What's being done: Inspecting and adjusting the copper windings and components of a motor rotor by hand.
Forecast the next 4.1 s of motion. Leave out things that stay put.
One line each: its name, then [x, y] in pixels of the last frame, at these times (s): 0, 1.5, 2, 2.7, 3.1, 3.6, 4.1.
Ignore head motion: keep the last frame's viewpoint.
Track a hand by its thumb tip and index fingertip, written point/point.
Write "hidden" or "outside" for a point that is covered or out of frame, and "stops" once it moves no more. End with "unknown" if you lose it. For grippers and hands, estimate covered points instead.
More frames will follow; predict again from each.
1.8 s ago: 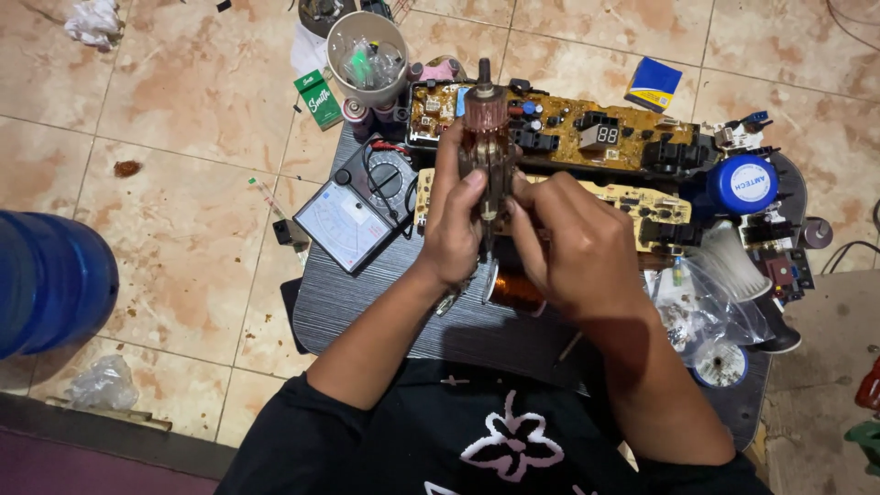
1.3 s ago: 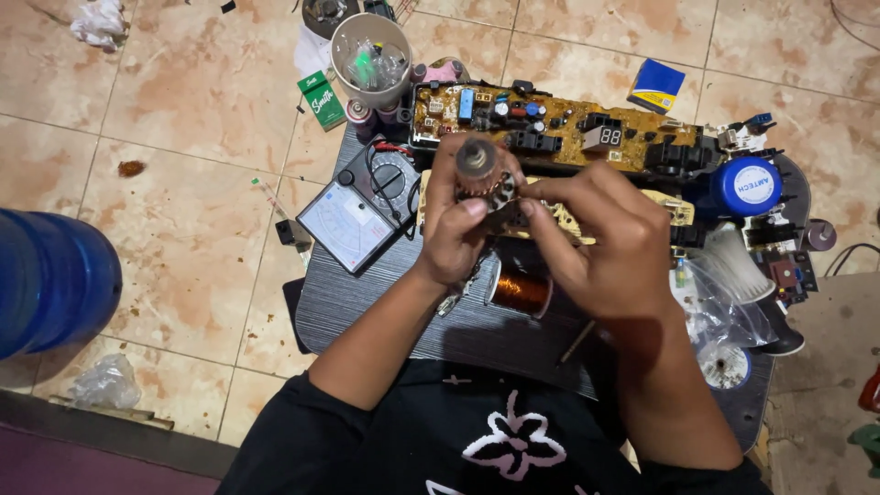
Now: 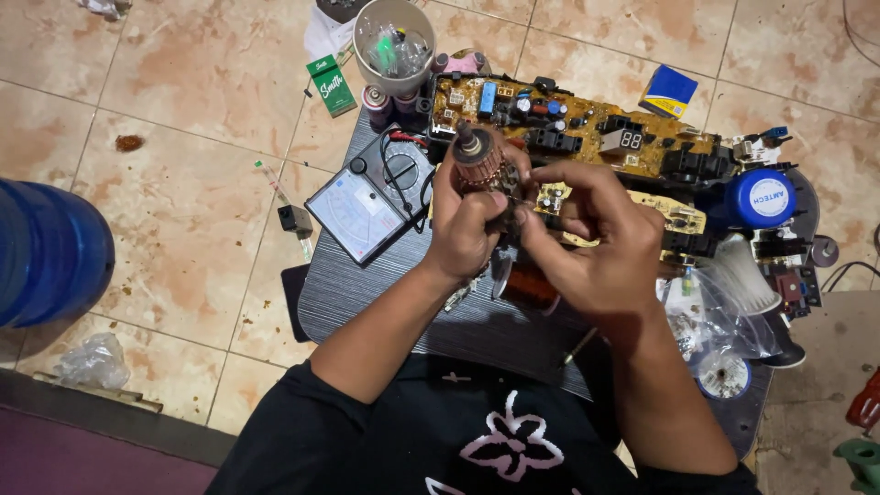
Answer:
motor rotor with copper windings: [491, 187] [504, 186] [493, 179] [485, 166] [485, 158] [469, 158] [484, 148]
left hand: [504, 194]/[506, 153] [519, 199]/[524, 152] [504, 185]/[508, 147] [491, 164]/[503, 139] [506, 180]/[504, 135] [492, 176]/[485, 132] [476, 154]/[497, 113]
right hand: [521, 207]/[535, 182] [535, 205]/[531, 202] [533, 203]/[526, 195] [508, 208]/[508, 205] [512, 220]/[511, 218] [486, 227]/[488, 231] [523, 235]/[520, 229]

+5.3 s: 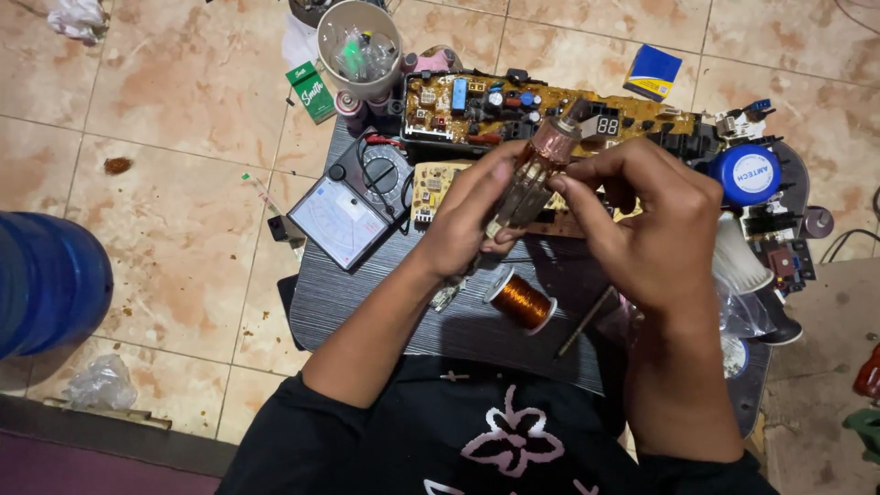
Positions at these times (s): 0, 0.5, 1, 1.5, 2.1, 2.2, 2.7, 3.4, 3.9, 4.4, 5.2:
motor rotor with copper windings: [527, 190] [488, 155] [476, 152] [490, 154] [486, 159] [488, 159] [495, 164] [495, 162] [492, 171] [479, 178] [465, 173]
left hand: [504, 171]/[540, 151] [490, 147]/[503, 121] [443, 127]/[506, 118] [492, 159]/[493, 125] [490, 161]/[495, 128] [494, 165]/[494, 124] [508, 177]/[499, 126] [505, 168]/[504, 133] [491, 174]/[506, 140] [484, 178]/[500, 144] [472, 175]/[481, 147]
right hand: [557, 177]/[578, 180] [529, 211]/[542, 218] [546, 194]/[547, 188] [528, 248]/[528, 257] [557, 233]/[558, 148] [552, 247]/[563, 139] [521, 226]/[543, 183] [531, 181]/[536, 178] [526, 176]/[532, 169] [504, 210]/[502, 206] [486, 216]/[485, 222]

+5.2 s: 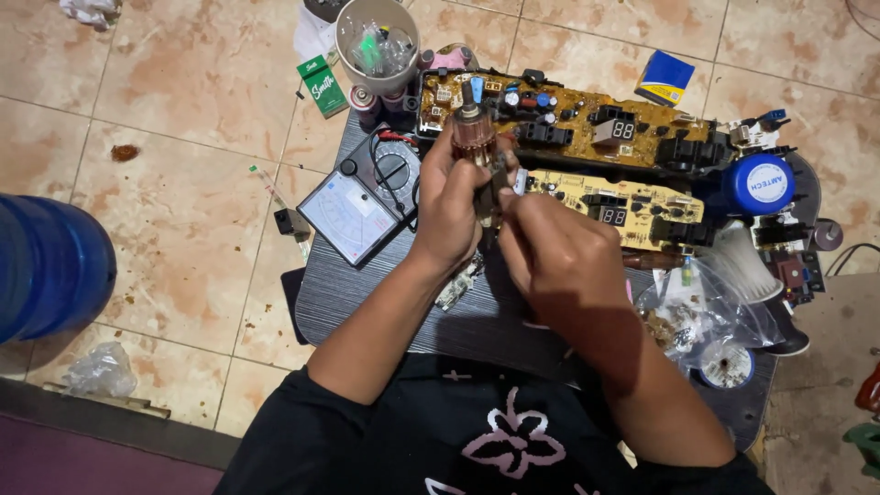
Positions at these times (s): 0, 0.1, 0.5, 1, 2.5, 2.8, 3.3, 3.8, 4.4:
motor rotor with copper windings: [483, 170] [482, 170] [488, 169] [484, 168] [487, 176] [483, 173] [480, 159] [488, 154] [576, 171]
left hand: [489, 173]/[500, 145] [489, 174]/[500, 142] [501, 177]/[507, 140] [489, 163]/[497, 141] [493, 185]/[507, 147] [486, 174]/[494, 141] [498, 172]/[497, 137] [475, 134]/[492, 117] [601, 145]/[597, 134]
right hand: [503, 215]/[501, 221] [504, 212]/[497, 217] [495, 214]/[489, 215] [493, 214]/[501, 229] [502, 209]/[503, 208] [492, 211]/[502, 218] [488, 215]/[499, 221] [504, 217]/[512, 219] [610, 188]/[624, 186]

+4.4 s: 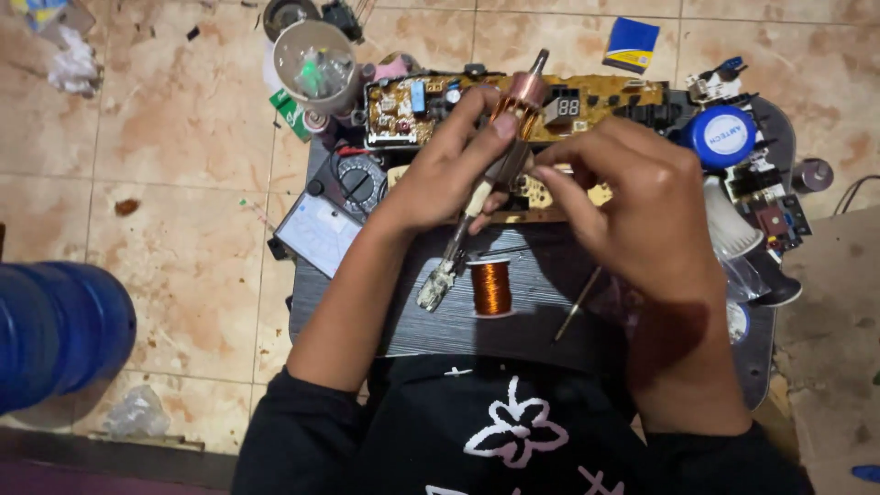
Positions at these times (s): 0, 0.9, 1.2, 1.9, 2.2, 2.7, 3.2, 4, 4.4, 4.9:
motor rotor with copper windings: [502, 157] [482, 190] [466, 188] [455, 185] [475, 187] [484, 187] [494, 200] [475, 180] [457, 175] [482, 188]
left hand: [516, 129]/[519, 118] [479, 178]/[511, 143] [466, 178]/[475, 123] [431, 172]/[450, 133] [465, 175]/[483, 141] [474, 173]/[493, 144] [499, 197]/[521, 153] [450, 172]/[474, 123] [420, 163]/[468, 131] [480, 169]/[502, 139]
right hand: [535, 169]/[547, 165] [516, 168]/[527, 167] [514, 202]/[519, 207] [482, 231]/[482, 228] [516, 204]/[517, 198] [525, 205]/[532, 202] [534, 199]/[537, 196] [504, 222]/[506, 230] [467, 237]/[468, 229] [519, 195]/[530, 189]

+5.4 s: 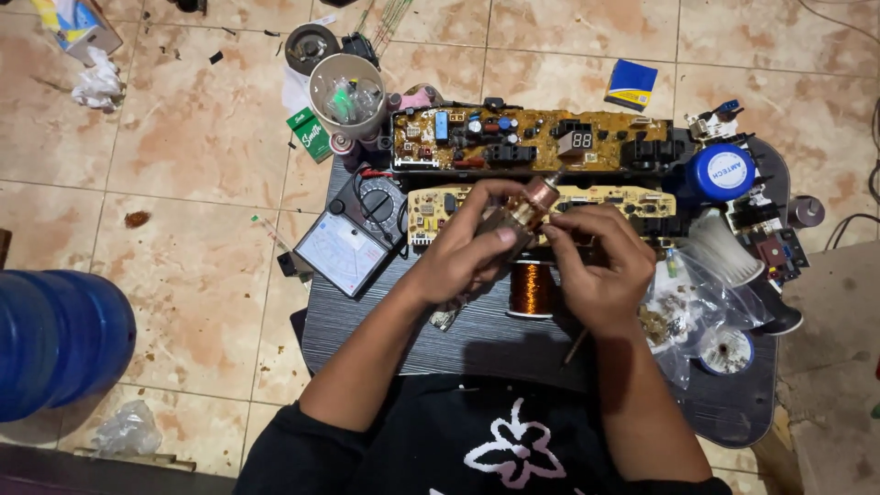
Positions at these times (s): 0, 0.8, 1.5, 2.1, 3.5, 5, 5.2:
motor rotor with copper windings: [509, 230] [482, 213] [510, 225] [506, 204] [519, 226] [475, 208] [475, 206]
left hand: [512, 234]/[521, 195] [473, 207]/[478, 175] [514, 240]/[514, 191] [485, 190]/[503, 166] [513, 211]/[524, 186] [447, 206]/[489, 182] [456, 201]/[479, 170]
right hand: [547, 220]/[554, 220] [494, 263]/[496, 264] [503, 262]/[507, 268] [521, 241]/[524, 235] [550, 220]/[555, 216] [518, 248]/[518, 239] [531, 233]/[537, 231]

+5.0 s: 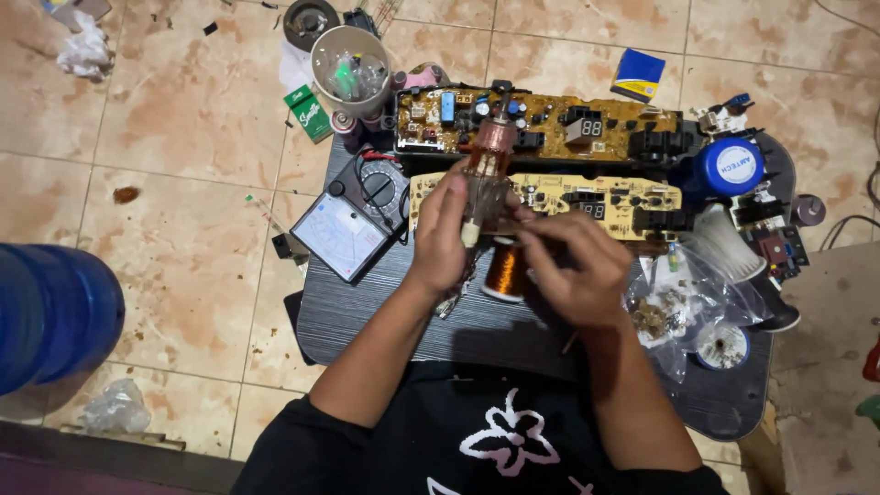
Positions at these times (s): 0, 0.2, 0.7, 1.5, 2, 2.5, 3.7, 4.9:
motor rotor with copper windings: [484, 193] [485, 190] [513, 225] [479, 196] [511, 214] [513, 215] [495, 206] [481, 221]
left hand: [456, 189]/[499, 166] [466, 184]/[489, 153] [492, 210]/[532, 190] [465, 190]/[490, 171] [503, 206]/[518, 201] [506, 204]/[521, 195] [468, 190]/[512, 187] [482, 220]/[506, 197]
right hand: [526, 236]/[526, 227] [541, 220]/[548, 218] [551, 216]/[560, 217] [485, 255]/[491, 246] [550, 217]/[554, 215] [552, 217]/[559, 214] [525, 237]/[537, 241] [492, 263]/[500, 269]

